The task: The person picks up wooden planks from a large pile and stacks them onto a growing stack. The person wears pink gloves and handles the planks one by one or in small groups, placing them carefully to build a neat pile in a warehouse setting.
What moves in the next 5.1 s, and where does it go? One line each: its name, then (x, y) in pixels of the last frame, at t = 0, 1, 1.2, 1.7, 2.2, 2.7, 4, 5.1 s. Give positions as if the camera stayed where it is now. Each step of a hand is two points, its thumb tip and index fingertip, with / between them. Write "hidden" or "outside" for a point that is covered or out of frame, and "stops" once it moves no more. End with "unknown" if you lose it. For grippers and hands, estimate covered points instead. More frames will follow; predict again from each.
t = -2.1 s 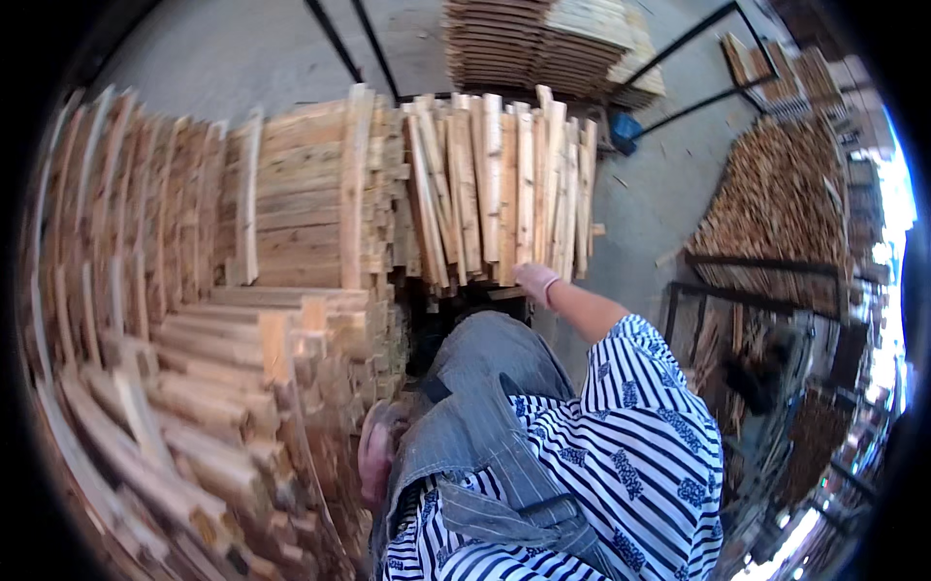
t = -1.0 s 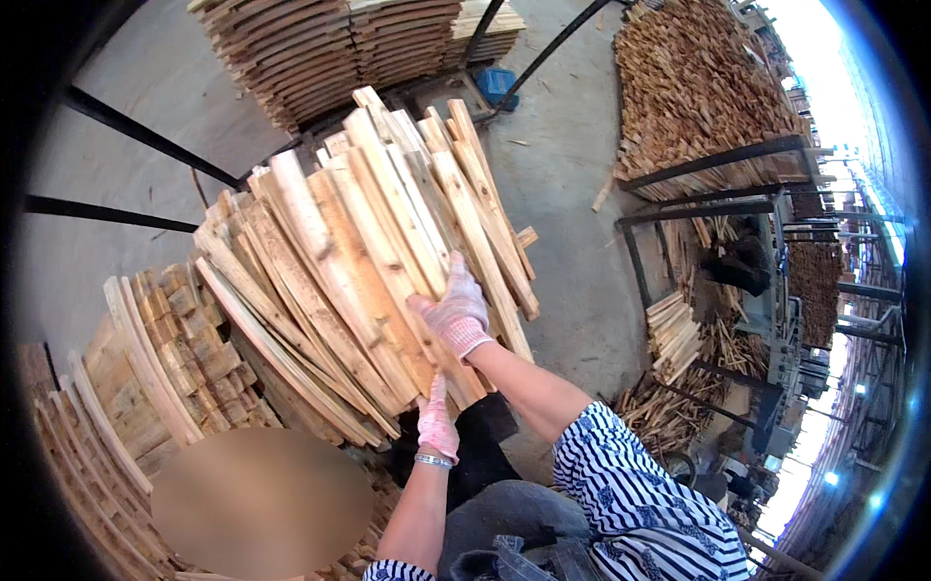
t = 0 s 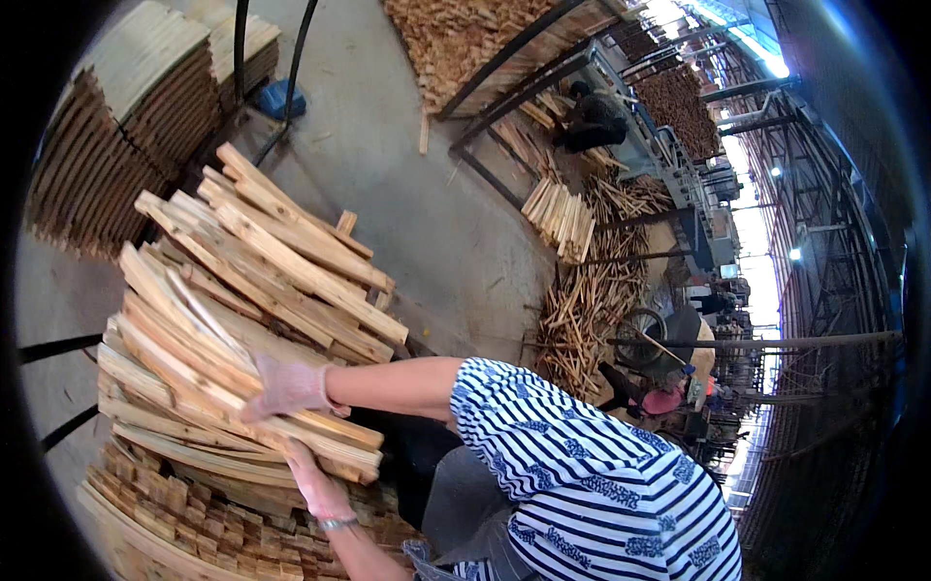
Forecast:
bundle of wooden planks: (233, 372) (309, 523) outside hidden hidden hidden hidden hidden
left hand: (285, 443)/(290, 430) (322, 529)/(322, 515) outside unknown
right hand: (248, 422)/(253, 356) (317, 532)/(310, 508) (262, 547)/(261, 535) unknown

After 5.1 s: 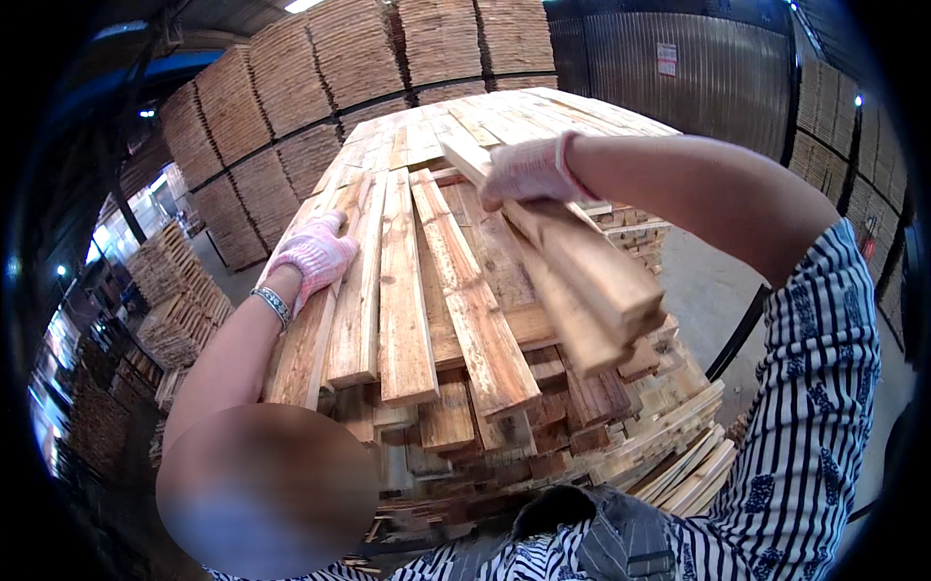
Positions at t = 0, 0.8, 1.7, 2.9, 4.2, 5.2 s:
bundle of wooden planks: (465, 269) (476, 264) (507, 243) stops
single pale wooden plank: hidden hidden hidden hidden (673, 489) (682, 506)
left hand: (344, 242)/(335, 220) (340, 244)/(328, 225) (394, 151)/(416, 136) (407, 231)/(394, 219) (626, 431)/(626, 396) (571, 466)/(568, 437)
right hand: (484, 209)/(480, 195) (501, 222)/(519, 212) (496, 117)/(493, 123) (476, 451)/(468, 397) (660, 496)/(672, 515) (677, 503)/(680, 503)

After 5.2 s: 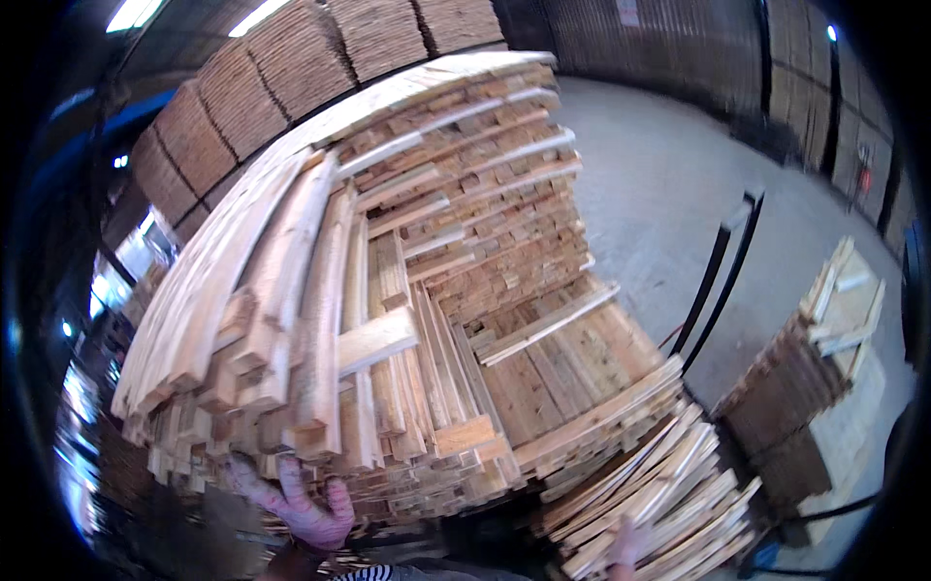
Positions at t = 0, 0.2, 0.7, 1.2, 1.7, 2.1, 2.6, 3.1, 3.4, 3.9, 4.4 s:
single pale wooden plank: (640, 516) (668, 435) (354, 179) (318, 208) (299, 217) (696, 419) (618, 578) outside (671, 571) (670, 569) (662, 580)
left hand: (339, 484)/(287, 455) (366, 472)/(322, 437) (313, 501)/(272, 473) (314, 495)/(281, 468) (283, 489)/(265, 470) (287, 494)/(283, 481) (551, 529)/(565, 524) (617, 577)/(619, 568) (636, 580)/(627, 563) outside/(630, 560) (639, 572)/(634, 543)
right hand: (632, 513)/(640, 510) (651, 484)/(668, 461) (322, 152)/(340, 185) (283, 176)/(306, 198) (251, 209)/(292, 195) (669, 369)/(696, 366) (610, 576)/outside outside (661, 573)/outside (660, 568)/(656, 573) (653, 578)/(652, 572)

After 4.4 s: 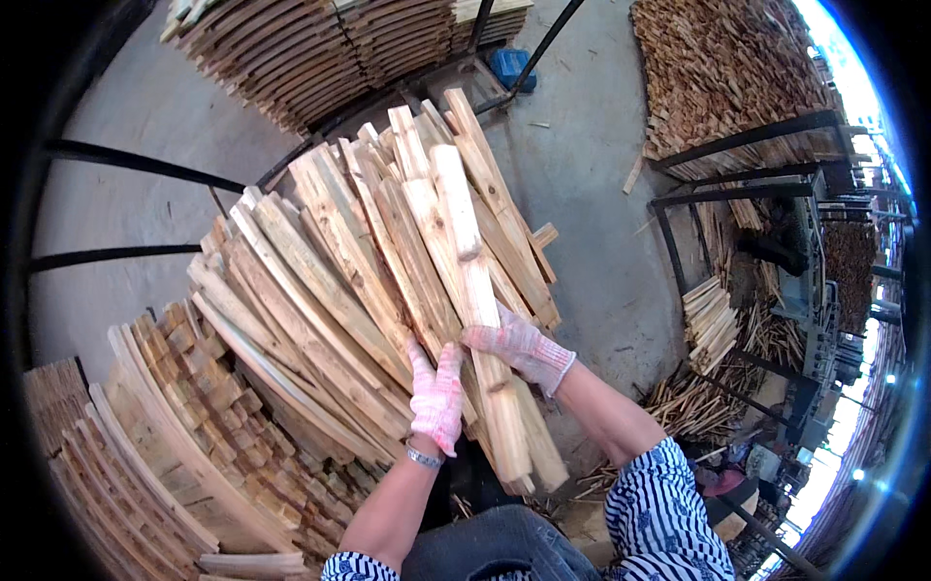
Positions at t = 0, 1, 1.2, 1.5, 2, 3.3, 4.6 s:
single pale wooden plank: (477, 298) (442, 500) (453, 476) (389, 479) hidden hidden hidden
bundle of wooden planks: (458, 298) (425, 580) (436, 542) (340, 550) (154, 512) (158, 492) (153, 464)
bark-edged wooden plank: (422, 312) (412, 547) (382, 509) (339, 531) (234, 557) (244, 542) (230, 549)
left hand: (456, 346)/(407, 341) (416, 490)/(462, 459) (409, 466)/(453, 439) (424, 535)/(417, 486) (236, 541)/(243, 530) outside/(361, 567) outside/(363, 579)
right hand: (465, 339)/(463, 308) (379, 505)/(427, 488) (379, 465)/(414, 462) (376, 531)/(351, 422) (161, 481)/(127, 450) (158, 472)/(140, 467) (191, 475)/(146, 458)

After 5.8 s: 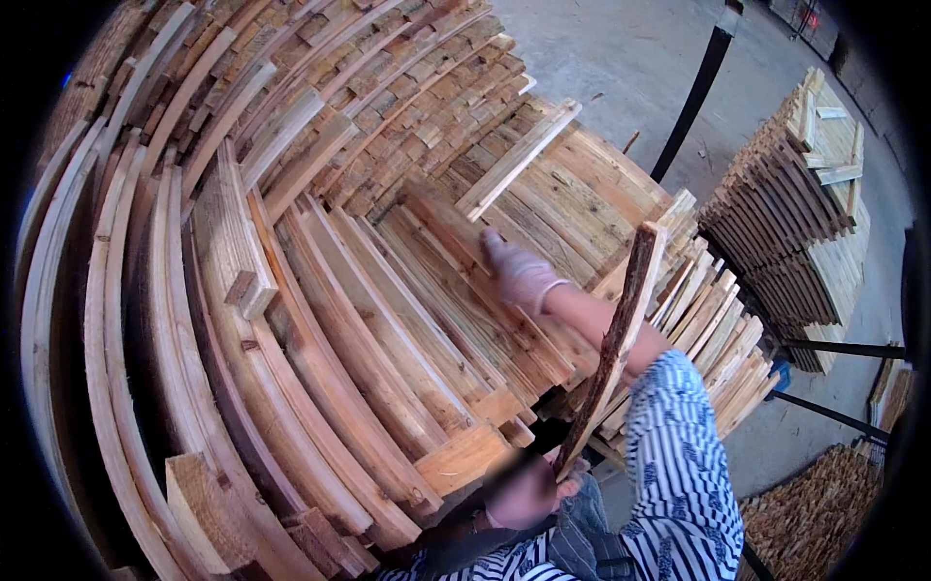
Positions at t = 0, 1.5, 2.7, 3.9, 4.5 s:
small bundle of pale planks: hidden (708, 393) (703, 392) (686, 428) (543, 307)
left hand: (571, 486)/(572, 458) (587, 434)/(584, 437) (628, 424)/(628, 431) (643, 503)/(621, 480) (573, 449)/(575, 414)
right hand: (489, 277)/(495, 243) (606, 477)/(605, 477) (662, 411)/(682, 419) (683, 479)/(661, 462) (612, 272)/(622, 215)

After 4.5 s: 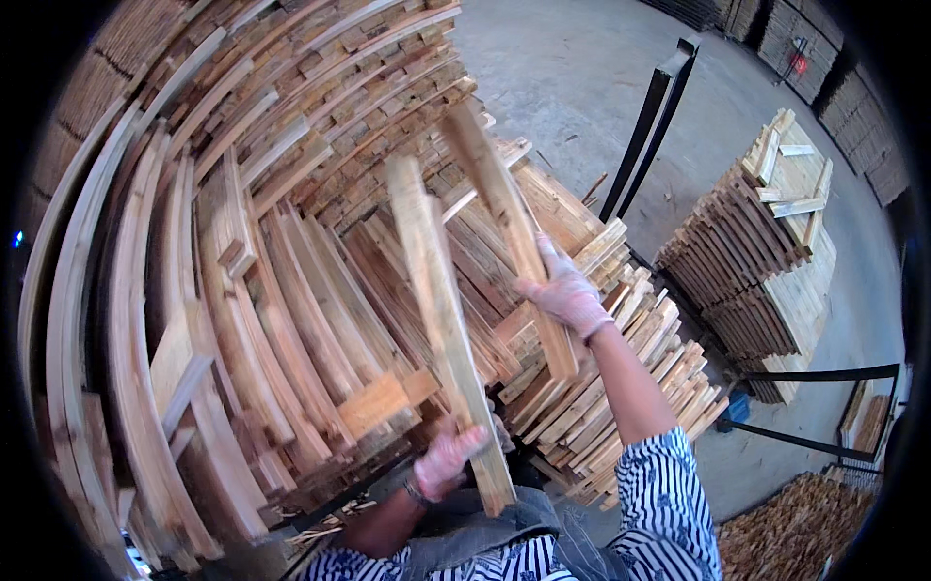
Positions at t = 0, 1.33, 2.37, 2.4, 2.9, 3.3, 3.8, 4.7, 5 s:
small bundle of pale planks: (458, 312) (454, 333) (445, 262) (449, 264) (467, 275) (467, 275) hidden hidden hidden
left hand: (481, 432)/(490, 409) (496, 435)/(497, 410) (483, 464)/(481, 442) (481, 463)/(479, 442) (493, 440)/(492, 435) (532, 457)/(536, 437) (581, 372)/(598, 340) stops
right hand: (525, 290)/(538, 243) (478, 268)/(482, 244) (475, 248)/(479, 247) (466, 246)/(469, 245) (542, 491)/(551, 489) (581, 501)/(576, 507) (674, 447)/(675, 458) (667, 443)/(660, 441) (670, 448)/(663, 446)

